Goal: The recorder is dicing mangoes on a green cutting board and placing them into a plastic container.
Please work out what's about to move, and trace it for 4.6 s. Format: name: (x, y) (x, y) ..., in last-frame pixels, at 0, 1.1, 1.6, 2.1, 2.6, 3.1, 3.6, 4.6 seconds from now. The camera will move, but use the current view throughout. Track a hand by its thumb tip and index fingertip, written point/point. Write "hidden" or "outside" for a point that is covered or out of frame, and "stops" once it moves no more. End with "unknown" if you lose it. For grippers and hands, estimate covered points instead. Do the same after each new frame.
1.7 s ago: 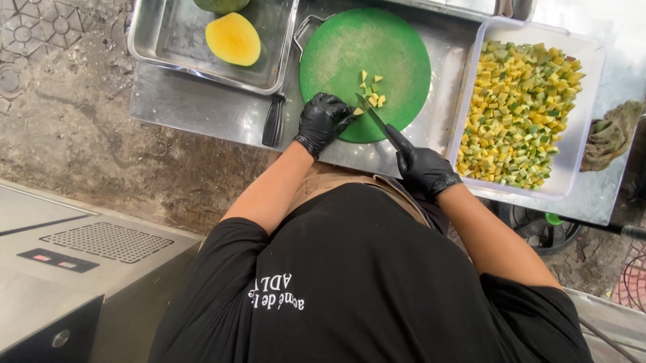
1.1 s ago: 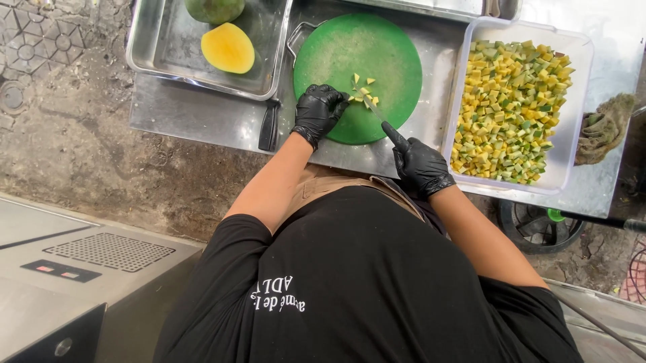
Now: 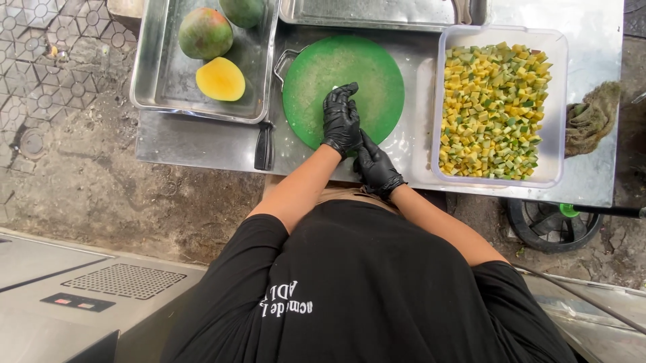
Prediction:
kitchen knife with black handle: hidden (542, 195) (516, 155) (456, 143) (421, 144) (387, 140) (405, 146) (417, 145)
large cut mango piece: (220, 80) (220, 80) (220, 80) (214, 81) (230, 82) (241, 103) (288, 80) (340, 116)
left hand: (351, 103)/(355, 87) (508, 119)/(527, 85) (462, 75)/(473, 61) (204, 61)/(157, 57) (243, 74)/(202, 67) (179, 89)/(206, 57) (249, 73)/(278, 52) (306, 90)/(358, 79)
right hand: (359, 150)/(360, 127) (528, 217)/(550, 199) (504, 188)/(523, 159) (452, 181)/(465, 149) (423, 186)/(435, 148) (395, 180)/(391, 168) (406, 185)/(402, 172) (411, 185)/(409, 175)

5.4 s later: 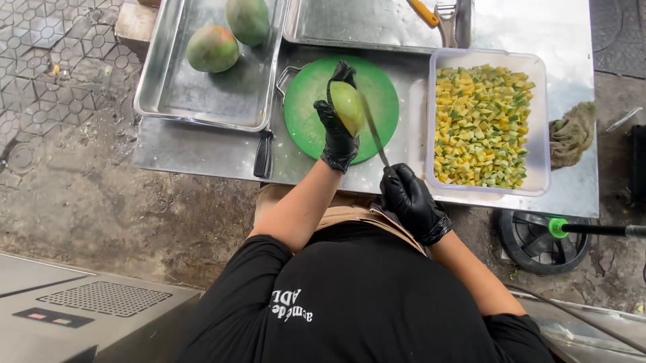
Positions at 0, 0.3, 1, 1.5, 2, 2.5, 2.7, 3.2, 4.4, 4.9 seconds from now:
kitchen knife with black handle: (378, 146) (363, 149) (355, 159) (358, 149) (363, 146) (355, 144) (353, 142) (361, 135) (360, 142) (376, 153)
large cut mango piece: (346, 107) (343, 113) (340, 121) (349, 122) (355, 118) (348, 118) (338, 123) (337, 104) (308, 108) (316, 141)
left hand: (318, 102)/(341, 67) (325, 116)/(340, 70) (331, 130)/(334, 87) (340, 134)/(338, 84) (356, 124)/(350, 86) (350, 142)/(338, 102) (333, 139)/(340, 133) (359, 107)/(326, 87) (310, 106)/(302, 95) (314, 140)/(303, 123)
right hand: (388, 176)/(383, 182) (383, 182)/(384, 188) (373, 187)/(376, 194) (372, 182)/(374, 190) (374, 172)/(379, 182) (366, 172)/(369, 183) (363, 165)/(366, 173) (364, 151)/(370, 149) (370, 162)/(375, 160) (386, 173)/(389, 172)

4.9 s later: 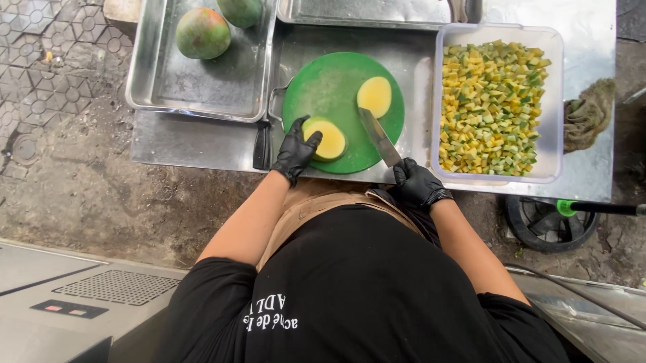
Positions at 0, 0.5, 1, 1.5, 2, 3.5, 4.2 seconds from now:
kitchen knife with black handle: (385, 146) (415, 149) (422, 159) (405, 151) (384, 147) (361, 142) (358, 142)
large cut mango piece: (324, 139) (316, 85) stops
thin mango cheek slice: (374, 98) (376, 101) (324, 131) (351, 128) (349, 142) (339, 140) (339, 140)
left hand: (320, 133)/(308, 116) (369, 101)/(371, 59) (331, 129)/(321, 109) (357, 134)/(359, 118) (349, 149)/(352, 123) (349, 159)/(351, 145) (347, 159)/(348, 147)
right hand: (396, 168)/(399, 166) (414, 180)/(424, 154) (421, 191)/(425, 167) (407, 185)/(408, 166) (397, 176)/(392, 145) (382, 170)/(367, 141) (380, 169)/(365, 140)

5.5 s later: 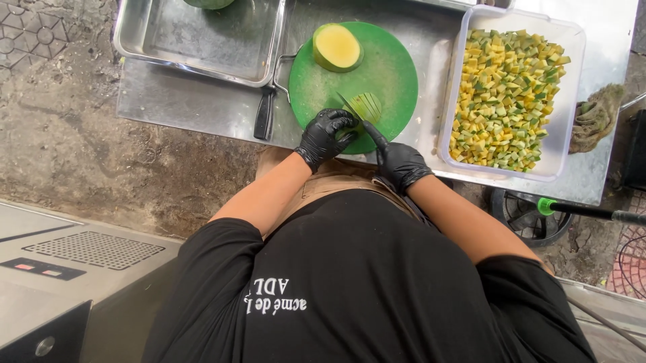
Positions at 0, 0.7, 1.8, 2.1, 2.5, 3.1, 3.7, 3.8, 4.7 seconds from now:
kitchen knife with black handle: (362, 121) (358, 118) (362, 117) (364, 124) (354, 120) (413, 124) (406, 119) (406, 118) (394, 114)
thin mango cheek slice: (360, 115) (360, 115) (360, 115) (360, 115) (360, 115) (378, 107) (369, 118) (372, 106) (372, 100)
left hand: (353, 133)/(353, 123) (349, 132)/(351, 127) (349, 133)/(350, 129) (343, 131)/(345, 125) (346, 133)/(348, 129) (376, 122)/(396, 105) (372, 136)/(380, 89) (378, 119)/(383, 80) (346, 124)/(361, 78)
right hand: (380, 154)/(368, 119) (375, 152)/(363, 119) (377, 151)/(369, 115) (383, 158)/(370, 122) (372, 156)/(360, 119) (412, 155)/(424, 120) (406, 147)/(415, 113) (406, 147)/(416, 114) (397, 145)/(400, 111)

